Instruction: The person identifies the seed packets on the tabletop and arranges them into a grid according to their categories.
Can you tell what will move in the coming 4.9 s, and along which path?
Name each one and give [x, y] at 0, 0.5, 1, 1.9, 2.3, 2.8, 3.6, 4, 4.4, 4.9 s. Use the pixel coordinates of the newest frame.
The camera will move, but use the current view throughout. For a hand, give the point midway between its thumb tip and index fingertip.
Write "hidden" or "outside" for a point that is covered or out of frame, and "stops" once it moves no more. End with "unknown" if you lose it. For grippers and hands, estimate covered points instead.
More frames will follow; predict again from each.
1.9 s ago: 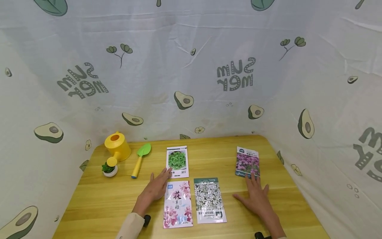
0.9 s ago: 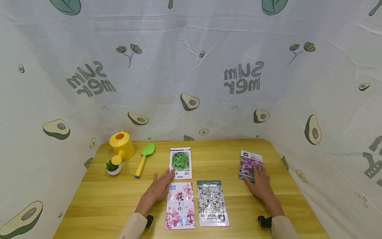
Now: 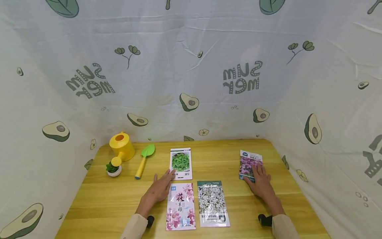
purple flower seed packet: [251, 166] [246, 165] [242, 164] [236, 163] [235, 163] [232, 162] [229, 162] [226, 162] [223, 162] [220, 161]
right hand: [257, 173] [252, 171] [248, 170] [241, 169] [241, 169] [238, 168] [235, 167] [232, 167] [229, 167] [226, 167]

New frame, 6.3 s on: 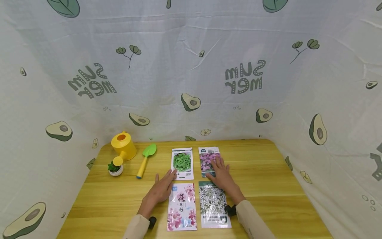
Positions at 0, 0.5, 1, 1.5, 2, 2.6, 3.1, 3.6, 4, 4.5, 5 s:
left hand: [181, 179] [181, 179] [183, 181] [182, 180] [182, 181] [195, 210] [194, 210] unknown

